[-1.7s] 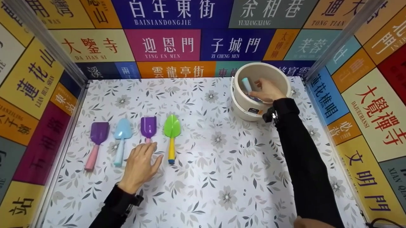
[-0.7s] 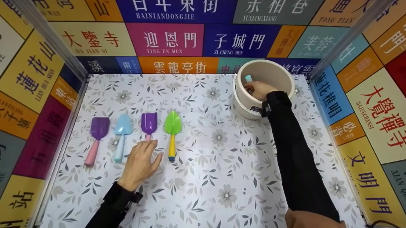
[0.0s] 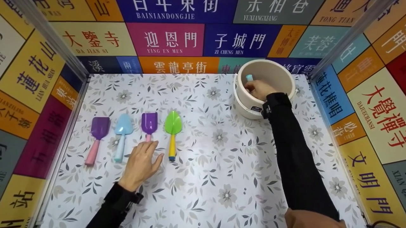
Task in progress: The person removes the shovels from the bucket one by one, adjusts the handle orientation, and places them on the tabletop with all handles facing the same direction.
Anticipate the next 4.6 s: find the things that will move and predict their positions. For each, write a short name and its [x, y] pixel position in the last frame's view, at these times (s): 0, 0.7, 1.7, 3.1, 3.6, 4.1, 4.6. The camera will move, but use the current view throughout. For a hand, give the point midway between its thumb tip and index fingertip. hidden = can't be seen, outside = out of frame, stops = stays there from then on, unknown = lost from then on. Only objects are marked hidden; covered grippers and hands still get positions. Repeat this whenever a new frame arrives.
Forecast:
purple shovel with pink handle: hidden [256, 84] [283, 88] [301, 103] [287, 109] [249, 120] [227, 128]
left hand: [164, 146] [164, 146] [164, 147] [164, 147] [173, 140] [208, 131] [228, 127]
right hand: [249, 89] [265, 78] [303, 81] [326, 99] [310, 104] [268, 114] [243, 122]

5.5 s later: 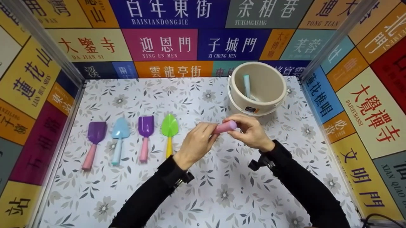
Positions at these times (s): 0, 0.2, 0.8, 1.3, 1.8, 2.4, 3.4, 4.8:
purple shovel with pink handle: [219, 129] [216, 128] [203, 126] [202, 126] [205, 128] [208, 129] [215, 126] [209, 134]
left hand: [222, 127] [220, 126] [207, 123] [207, 125] [210, 126] [213, 127] [206, 127] [210, 136]
right hand: [231, 124] [231, 123] [231, 118] [220, 119] [213, 121] [212, 122] [240, 107] [230, 116]

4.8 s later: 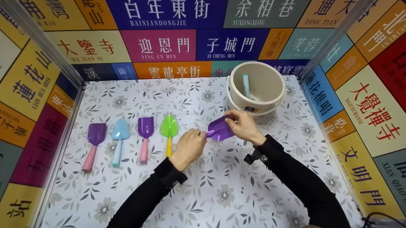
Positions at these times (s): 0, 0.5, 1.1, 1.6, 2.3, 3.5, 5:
purple shovel with pink handle: [208, 134] [208, 134] [203, 128] [195, 122] [193, 132] stops
left hand: [209, 136] [210, 136] [205, 131] [199, 127] [200, 134] [199, 133] [178, 136]
right hand: [229, 116] [229, 115] [242, 113] [247, 131] [248, 139] [251, 141] [255, 141]

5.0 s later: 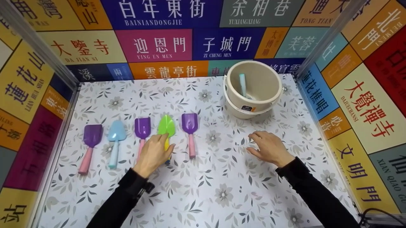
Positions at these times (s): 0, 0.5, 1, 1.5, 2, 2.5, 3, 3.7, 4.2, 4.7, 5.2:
light blue shovel: hidden hidden hidden hidden hidden hidden hidden hidden [250, 96] [256, 93] [265, 95]
left hand: [175, 136] [163, 146] [158, 149] stops
right hand: [252, 140] [256, 138] [265, 114] [260, 87] [249, 92] [245, 98] [248, 99] [253, 97] [258, 95] [268, 92] [282, 97]

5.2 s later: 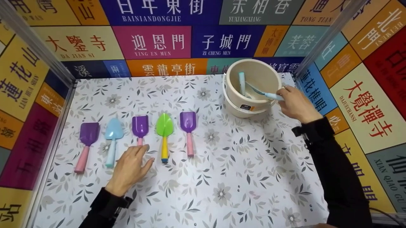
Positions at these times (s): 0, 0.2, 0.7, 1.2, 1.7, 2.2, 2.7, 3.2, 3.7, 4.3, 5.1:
light blue shovel: [265, 94] [270, 99] [269, 125] [262, 130] [242, 133] [222, 140] [214, 141] [215, 141] [216, 145] [216, 145] [220, 143]
left hand: [155, 150] [155, 150] [157, 151] [163, 138] [197, 121] [207, 125] [204, 130] [207, 128] [211, 132] [212, 133] [204, 134]
right hand: [282, 96] [286, 103] [286, 130] [279, 134] [262, 134] [241, 140] [234, 140] [232, 142] [227, 147] [226, 148] [231, 146]

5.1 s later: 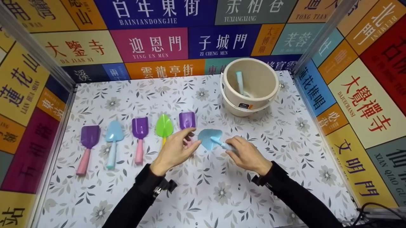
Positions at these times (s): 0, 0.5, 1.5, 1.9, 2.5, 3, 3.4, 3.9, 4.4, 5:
light blue shovel: [218, 142] [225, 138] [220, 121] [220, 127] [218, 133] stops
left hand: [202, 133] [176, 142] [155, 153] [155, 153] [156, 154] [156, 154] [156, 153] stops
right hand: [230, 145] [236, 141] [227, 130] [224, 132] [223, 136] [223, 139] [223, 138] [232, 137] [247, 134] [262, 108]

